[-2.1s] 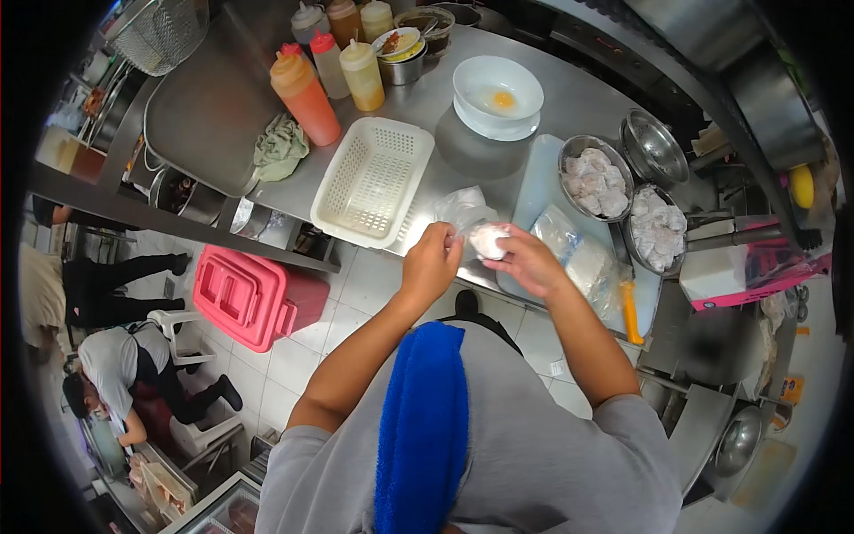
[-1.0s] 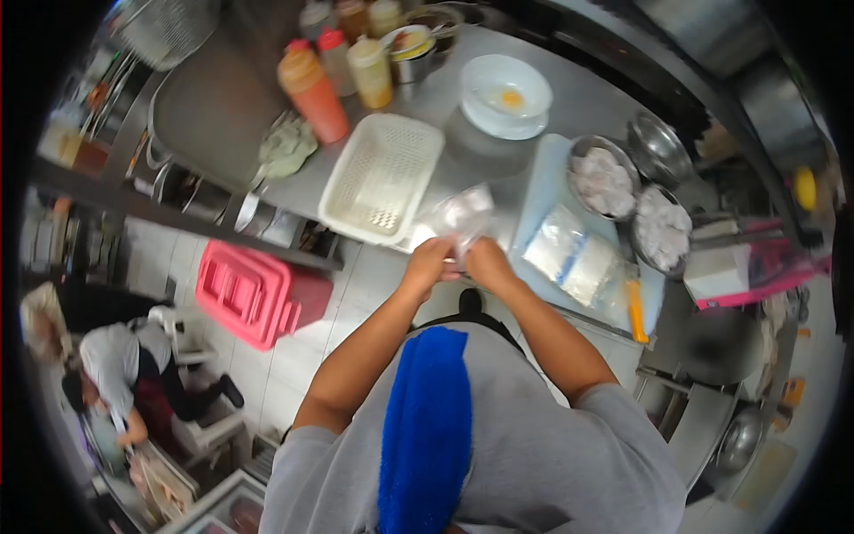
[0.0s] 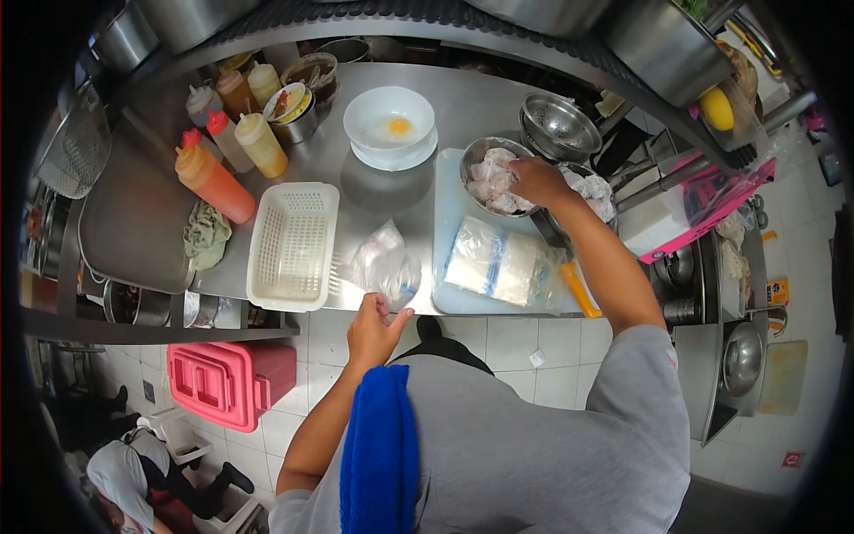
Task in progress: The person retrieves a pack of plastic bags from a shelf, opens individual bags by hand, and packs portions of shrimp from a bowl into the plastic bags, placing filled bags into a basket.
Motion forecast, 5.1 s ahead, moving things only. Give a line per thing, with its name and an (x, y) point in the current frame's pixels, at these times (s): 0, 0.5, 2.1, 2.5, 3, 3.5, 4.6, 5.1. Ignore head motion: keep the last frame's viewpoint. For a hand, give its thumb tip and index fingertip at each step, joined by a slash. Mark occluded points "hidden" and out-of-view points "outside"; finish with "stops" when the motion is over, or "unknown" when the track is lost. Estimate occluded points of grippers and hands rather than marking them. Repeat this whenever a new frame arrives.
clear plastic bag: (384, 264) (386, 259) (378, 263) (368, 264) (367, 267) (373, 262) stops
floured shrimp portion: hidden hidden (419, 280) (361, 274) hidden hidden hidden hidden
left hand: (408, 313)/(384, 303) (395, 300)/(385, 300) (391, 306)/(369, 304) (382, 309)/(375, 310) (376, 314)/(370, 312) (379, 317)/(376, 315) (399, 318)/(395, 319) (394, 319)/(390, 320)
right hand: (513, 187)/(511, 167) (529, 192)/(534, 176) (433, 275)/(422, 266) (371, 277)/(364, 275) (383, 295)/(374, 284) (390, 308)/(382, 297) (491, 203)/(510, 190) (500, 209)/(515, 186)

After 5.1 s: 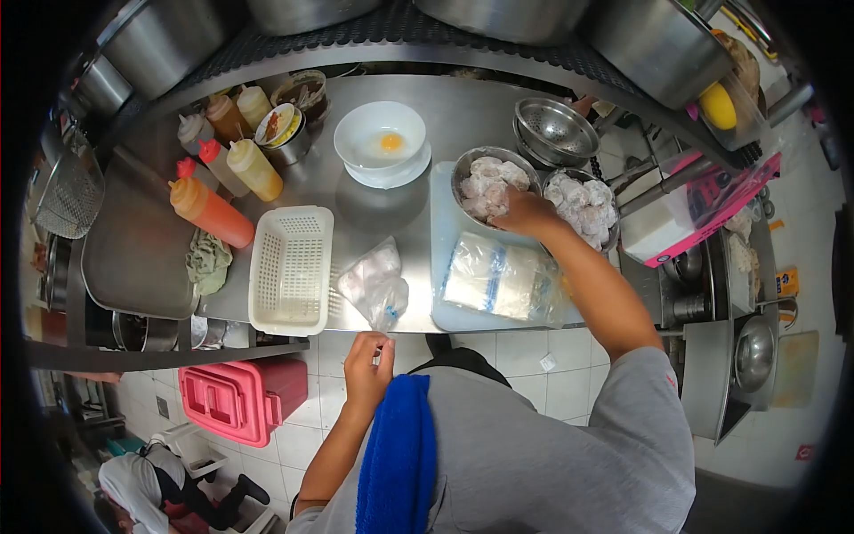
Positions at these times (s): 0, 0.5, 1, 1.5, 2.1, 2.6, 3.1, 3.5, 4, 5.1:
clear plastic bag: (375, 283) (375, 283) (375, 283) (368, 282) (375, 287) (376, 290) (370, 293) (370, 295) (387, 298) hidden
floured shrimp portion: hidden hidden (511, 203) (387, 308) (387, 295) hidden hidden hidden hidden hidden
left hand: (391, 343)/(387, 344) (385, 340)/(383, 344) (380, 337)/(360, 328) (379, 315)/(372, 306) (400, 333)/(398, 325) (388, 326)/(401, 327) (392, 340)/(402, 344) (394, 344)/(402, 351) (409, 348)/(391, 346) unknown
right hand: (496, 224)/(511, 198) (494, 226)/(508, 211) (517, 192)/(506, 194) (387, 304)/(379, 304) (402, 309)/(402, 294) (404, 324)/(403, 324) (402, 318)/(404, 313) (405, 311)/(407, 304) (482, 267)/(480, 251) (611, 185)/(608, 187)

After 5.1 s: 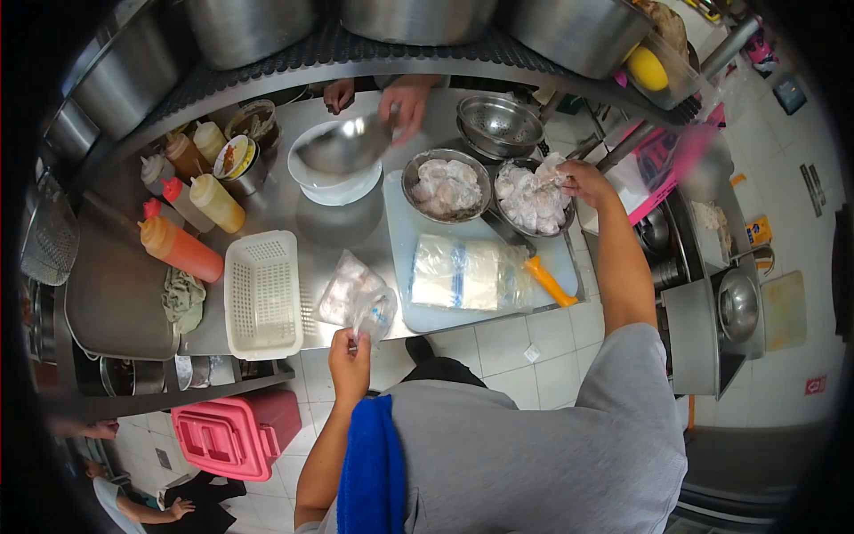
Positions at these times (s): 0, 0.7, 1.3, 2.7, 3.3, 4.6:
floured shrimp portion: (551, 175) (454, 246) (377, 259) (353, 278) (332, 291) (476, 335)
right hand: (558, 167)/(557, 169) (469, 240)/(447, 233) (381, 258)/(368, 251) (373, 268)/(369, 261) (358, 306)/(346, 280) (514, 331)/(476, 328)

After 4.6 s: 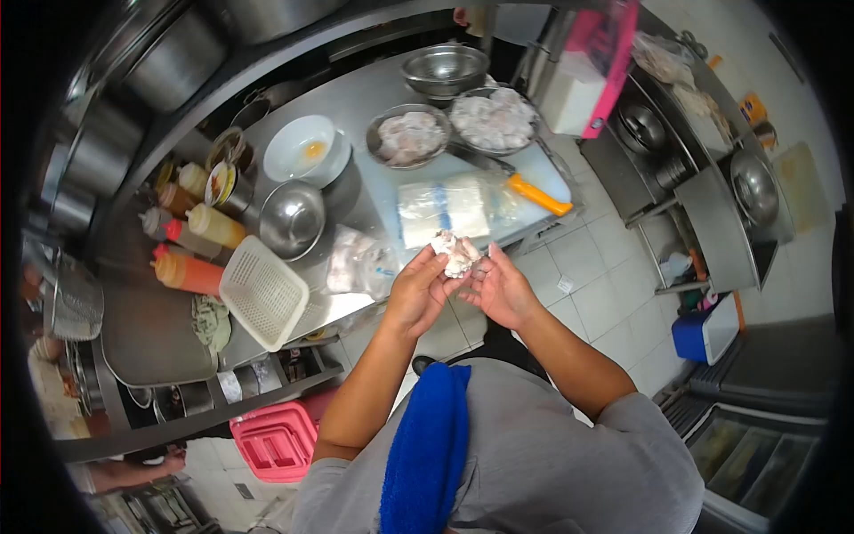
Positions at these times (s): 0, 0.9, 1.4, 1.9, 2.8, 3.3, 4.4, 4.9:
floured shrimp portion: (455, 254) (692, 206) (727, 166) (749, 168) (754, 169) (752, 169) (748, 170) (743, 170)
left hand: (441, 255)/(452, 240) (692, 202)/(692, 202) (726, 161)/(726, 164) (748, 163)/(746, 164) (751, 169)/(751, 171) (750, 169)/(749, 170) (746, 170)/(744, 168) (743, 168)/(739, 165)
right hand: (495, 241)/(460, 250) (724, 237)/(714, 232) (756, 202)/(754, 199) (743, 194)/(742, 195) (759, 179)/(757, 170) (758, 179)/(757, 168) (755, 178)/(754, 172) (748, 175)/(745, 168)

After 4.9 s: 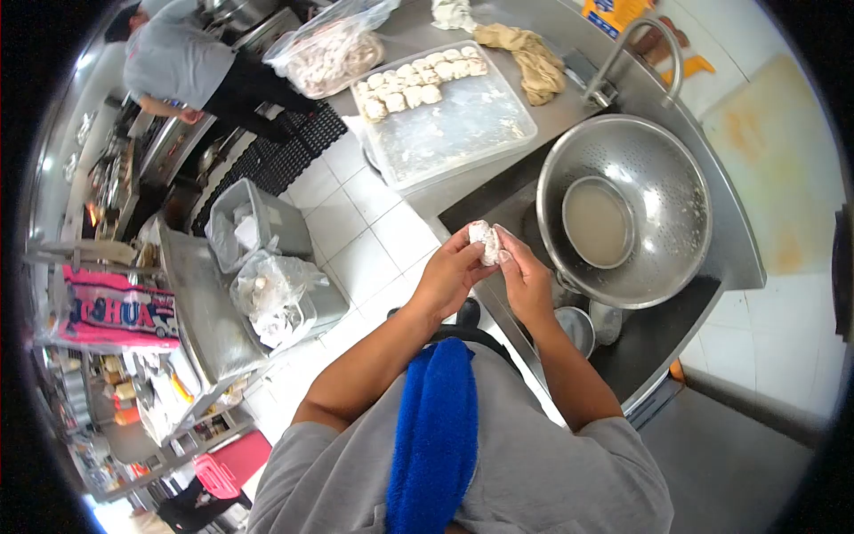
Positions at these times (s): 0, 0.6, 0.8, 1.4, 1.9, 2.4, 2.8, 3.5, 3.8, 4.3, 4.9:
floured shrimp portion: (486, 243) (325, 314) (256, 362) (230, 440) (246, 456) (241, 492) (234, 506) (198, 488) (182, 474) (151, 460) (148, 425)
left hand: (479, 242)/(484, 225) (325, 305)/(334, 296) (254, 362)/(260, 355) (230, 439)/(227, 431) (248, 452)/(247, 447) (245, 489)/(243, 484) (236, 507)/(234, 500) (202, 491)/(201, 484) (181, 481)/(178, 473) (149, 464)/(148, 453) (150, 449)/(147, 440)
right hand: (503, 255)/(500, 232) (325, 339)/(306, 316) (262, 369)/(248, 357) (233, 449)/(226, 449) (242, 465)/(240, 466) (240, 499)/(237, 502) (235, 512)/(226, 509) (196, 493)/(191, 490) (170, 473)/(166, 473) (155, 464)/(148, 457) (146, 427)/(146, 418)

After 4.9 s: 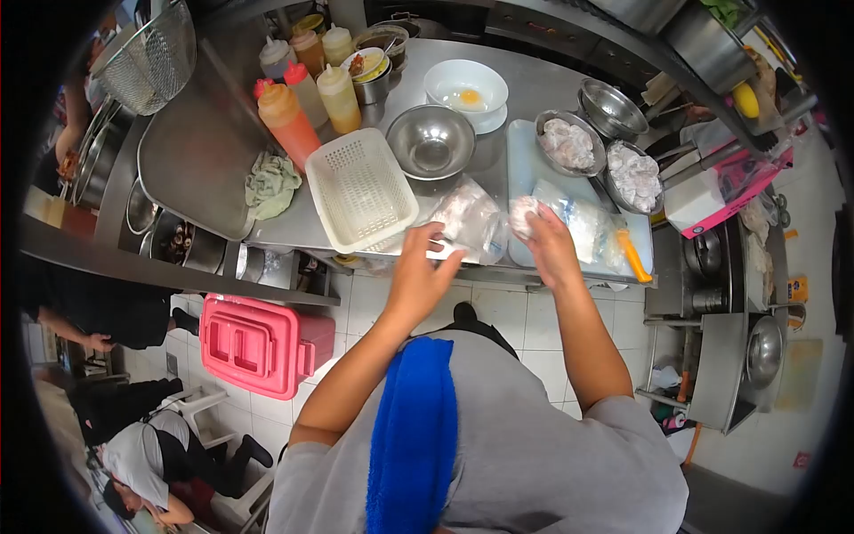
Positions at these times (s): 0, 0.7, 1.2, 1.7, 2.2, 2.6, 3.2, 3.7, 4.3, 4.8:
floured shrimp portion: (524, 216) (483, 226) hidden hidden hidden hidden hidden hidden hidden hidden
floured shrimp portion: hidden hidden hidden hidden hidden hidden (575, 131) (573, 177) (494, 254) (478, 239)
left hand: (460, 254)/(437, 224) (505, 258)/(505, 254) (478, 249)/(485, 259) (471, 260)/(476, 265) (505, 272)/(479, 264) (503, 268)/(478, 259) (486, 266)/(471, 261) (483, 255)/(474, 253) (480, 254)/(475, 253) (504, 275)/(499, 272)
right hand: (528, 216)/(523, 202) (481, 241)/(477, 220) (482, 258)/(481, 250) (481, 244)/(478, 238) (580, 152)/(582, 135) (570, 162)/(569, 135) (583, 131)/(578, 125) (586, 167)/(567, 164) (496, 258)/(486, 248) (485, 240)/(476, 227)

